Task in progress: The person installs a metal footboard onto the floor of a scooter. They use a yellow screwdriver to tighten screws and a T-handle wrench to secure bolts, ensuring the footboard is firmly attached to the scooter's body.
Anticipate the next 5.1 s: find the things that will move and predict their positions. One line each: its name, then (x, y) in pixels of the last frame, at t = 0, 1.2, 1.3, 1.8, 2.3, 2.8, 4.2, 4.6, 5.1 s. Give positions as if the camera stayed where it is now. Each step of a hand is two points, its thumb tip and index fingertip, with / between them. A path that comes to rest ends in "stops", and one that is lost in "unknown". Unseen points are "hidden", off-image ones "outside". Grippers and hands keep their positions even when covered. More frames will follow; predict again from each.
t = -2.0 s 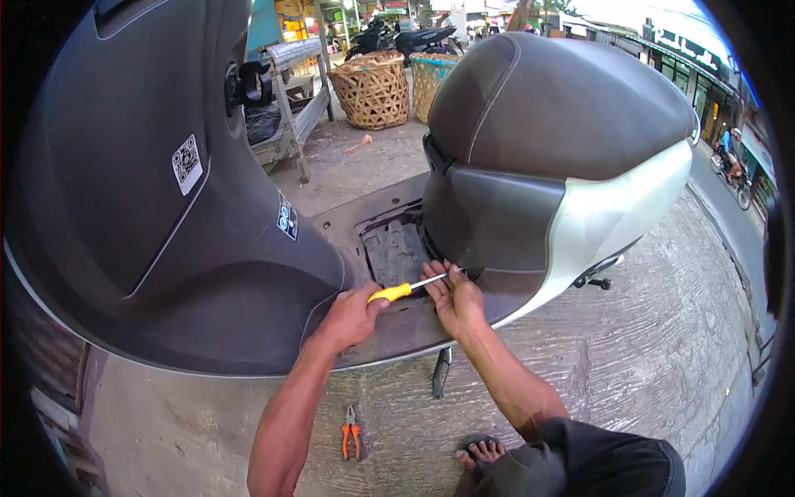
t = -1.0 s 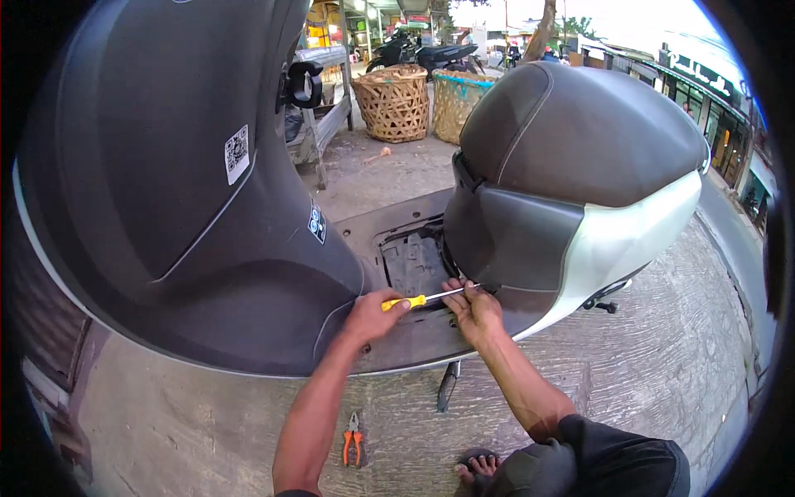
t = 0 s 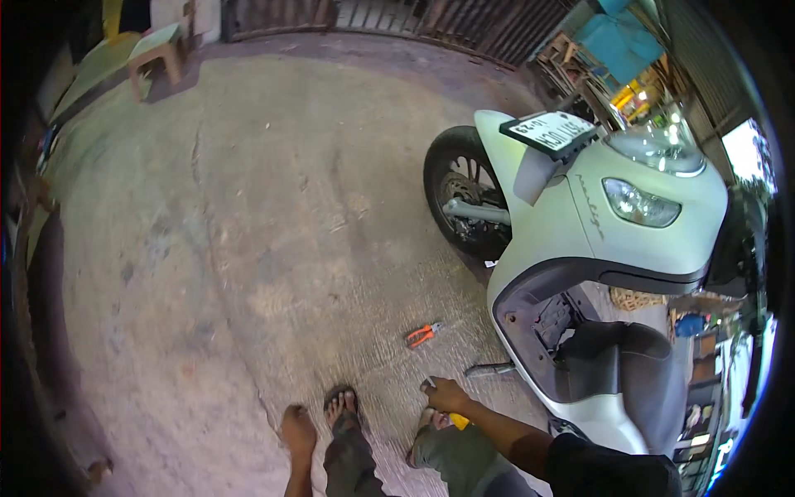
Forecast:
yellow-handled screwdriver: (452, 414) hidden hidden hidden (673, 377) (652, 298) (492, 180) (532, 179) (563, 226)
dark plastic battery cover panel: hidden hidden hidden hidden (509, 194) (509, 194) (509, 194) (522, 190) (588, 271)
left hand: (303, 411)/(302, 407) (675, 451)/(669, 441) (681, 439)/(675, 429) (623, 390)/(611, 395) (634, 441)/(616, 460) (624, 461)/(615, 469) (501, 225)/(493, 227) (535, 208)/(515, 209) (603, 268)/(602, 283)
right hand: (421, 387)/(425, 387) outside outside (642, 456)/(638, 459) (675, 366)/(674, 366) (647, 298)/(643, 296) (477, 183)/(475, 179) (527, 179)/(516, 177) (567, 244)/(556, 245)

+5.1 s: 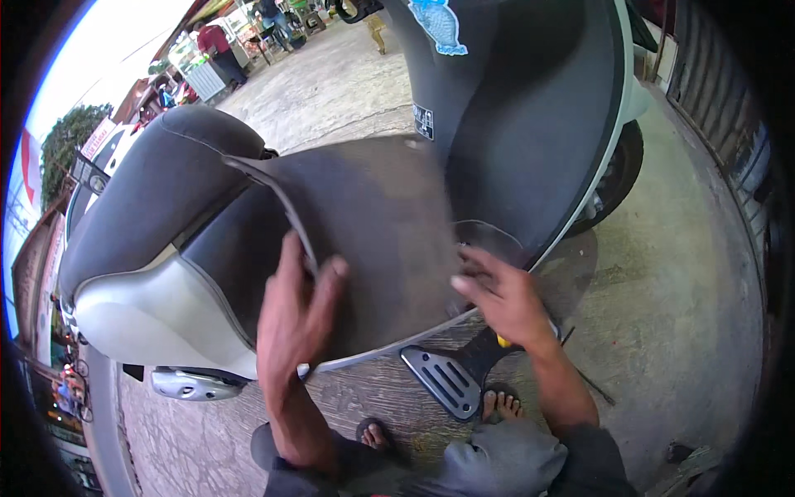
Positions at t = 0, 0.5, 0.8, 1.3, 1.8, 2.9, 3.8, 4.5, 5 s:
yellow-handled screwdriver: (503, 338) (445, 266) (430, 260) (426, 277) (429, 283) (425, 280) (432, 277) (437, 267) (458, 269)
dark plastic battery cover panel: (366, 242) (380, 228) (373, 243) (369, 251) (372, 255) (371, 252) (370, 250) (384, 251) (381, 243)
left hand: (340, 262)/(318, 231) (343, 282)/(329, 257) (334, 318)/(329, 290) (311, 323)/(313, 302) (311, 318)/(305, 293) (313, 320)/(285, 281) (317, 312)/(284, 273) (377, 228)/(363, 217) (375, 235)/(352, 226)
right hand: (455, 284)/(463, 250) (418, 242)/(426, 233) (413, 228)/(422, 215) (409, 248)/(425, 226) (410, 252)/(415, 241) (415, 244)/(429, 225) (401, 277)/(428, 220) (402, 283)/(428, 228) (411, 276)/(422, 241)

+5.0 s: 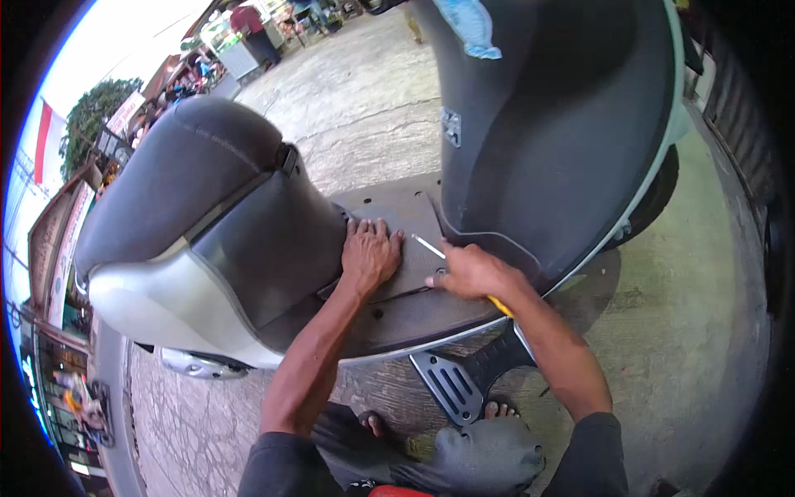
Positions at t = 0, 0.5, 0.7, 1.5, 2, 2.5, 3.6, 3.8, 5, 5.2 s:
yellow-handled screwdriver: (478, 286) (439, 258) (471, 284) (539, 395) (558, 430) hidden (550, 389) stops
dark plastic battery cover panel: (405, 244) (398, 252) (389, 253) (392, 267) (387, 266) (391, 265) (383, 261) (388, 260) (379, 272) (391, 265)
left hand: (400, 235)/(377, 222) (396, 194)/(380, 197) (387, 199)/(376, 202) (425, 220)/(428, 213) (427, 220)/(435, 217) (428, 220)/(434, 219) (400, 207)/(426, 216) (403, 207)/(428, 217) (399, 202)/(429, 219) (411, 208)/(426, 214)
right hand: (431, 282)/(447, 246) (435, 287)/(444, 255) (462, 304)/(469, 277) (493, 408)/(482, 407) (571, 394)/(555, 406) (534, 363)/(534, 351) (426, 268)/(438, 255) (427, 274)/(440, 252) (361, 245)/(372, 256) (417, 202)/(417, 226)

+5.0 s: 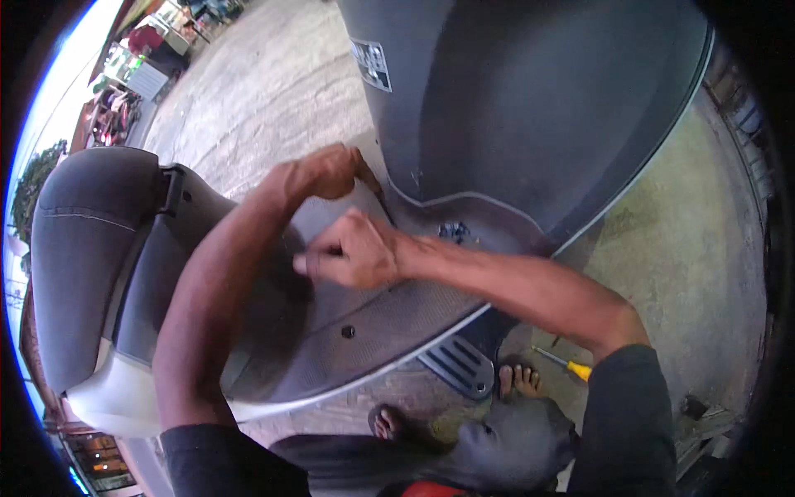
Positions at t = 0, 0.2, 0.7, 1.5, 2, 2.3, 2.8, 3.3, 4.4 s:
yellow-handled screwdriver: (569, 365) (569, 365) (567, 364) (467, 291) (477, 269) (455, 237) (468, 251) (480, 265) (585, 369)
dark plastic battery cover panel: (338, 267) (349, 253) (335, 259) (348, 262) (348, 264) (353, 259) (328, 283) (356, 260) (352, 234)
left hand: (338, 176)/(380, 185) (354, 179)/(375, 180) (366, 191)/(372, 186) (388, 201)/(379, 182) (385, 205)/(375, 179) (385, 202)/(375, 183) (374, 203)/(371, 186) (380, 190)/(365, 166) (363, 178)/(345, 162)
right hand: (302, 255)/(321, 261) (354, 186)/(364, 218) (574, 380)/(576, 364) (458, 328)/(459, 286) (472, 300)/(463, 272) (452, 239)/(449, 237) (379, 280)/(378, 264) (466, 281)/(451, 253) (581, 383)/(583, 347)

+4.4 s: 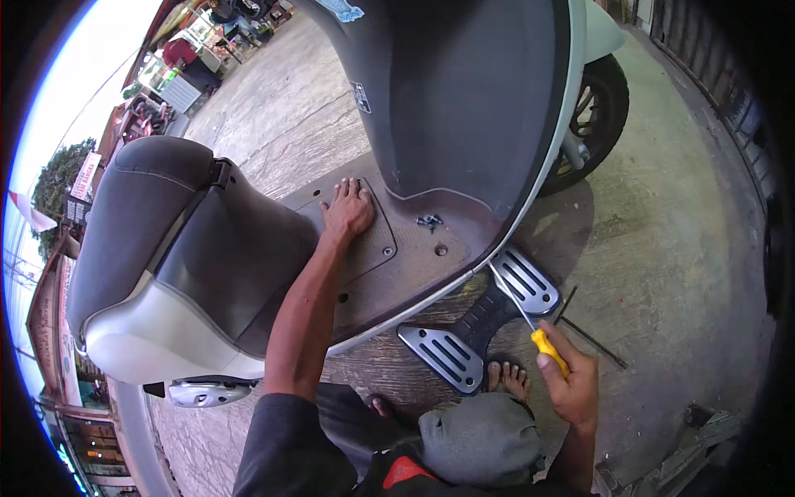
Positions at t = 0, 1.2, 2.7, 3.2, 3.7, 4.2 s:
yellow-handled screwdriver: (537, 334) (499, 309) (407, 243) (404, 242) (416, 241) (429, 235)
small metal screw: hidden (428, 250) (393, 249) (394, 253) (402, 256) (407, 254)
left hand: (365, 193)/(352, 181) (422, 251)/(423, 246) (372, 253)/(387, 244) (383, 258)/(394, 245) (392, 265)/(380, 236) (399, 264)/(399, 242)
right hand: (543, 358)/(545, 325) (511, 330)/(508, 295) (435, 243)/(433, 235) (428, 240)/(415, 228) (419, 254)/(417, 237) (456, 244)/(431, 227)

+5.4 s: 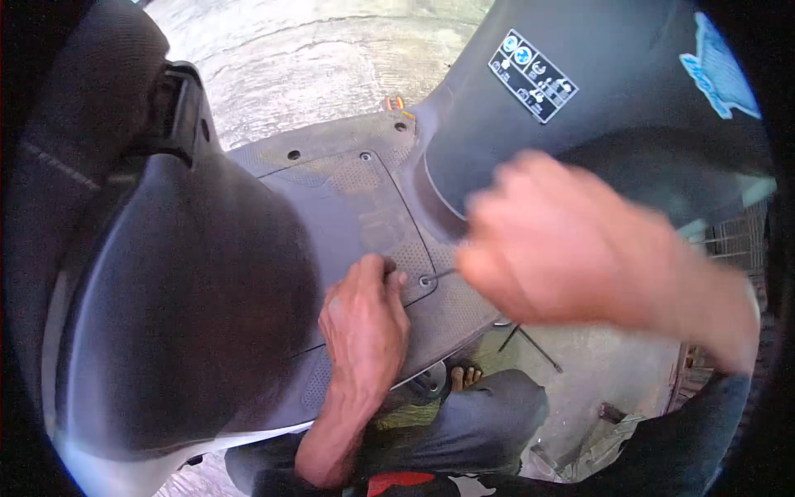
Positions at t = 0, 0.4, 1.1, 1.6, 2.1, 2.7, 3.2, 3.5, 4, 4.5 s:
yellow-handled screwdriver: (457, 270) (502, 279) (562, 327) (524, 298) (507, 299) (477, 321) (464, 265) (478, 301) (480, 267) (487, 245)
left hand: (395, 279)/(384, 274) (406, 282)/(396, 274) (414, 282)/(417, 261) (418, 280)/(417, 262) (413, 271)/(419, 259) (410, 270)/(421, 258) (440, 264)/(432, 250) (437, 261)/(431, 249) (439, 260)/(430, 247) (444, 262)/(437, 243)
right hand: (494, 280)/(507, 266) (536, 277)/(541, 265) (569, 345)/(575, 316) (545, 310)/(543, 293) (532, 310)/(524, 288) (511, 322)/(529, 311) (478, 221)/(468, 188) (477, 276)/(512, 216) (493, 239)/(532, 189) (492, 210)/(506, 183)

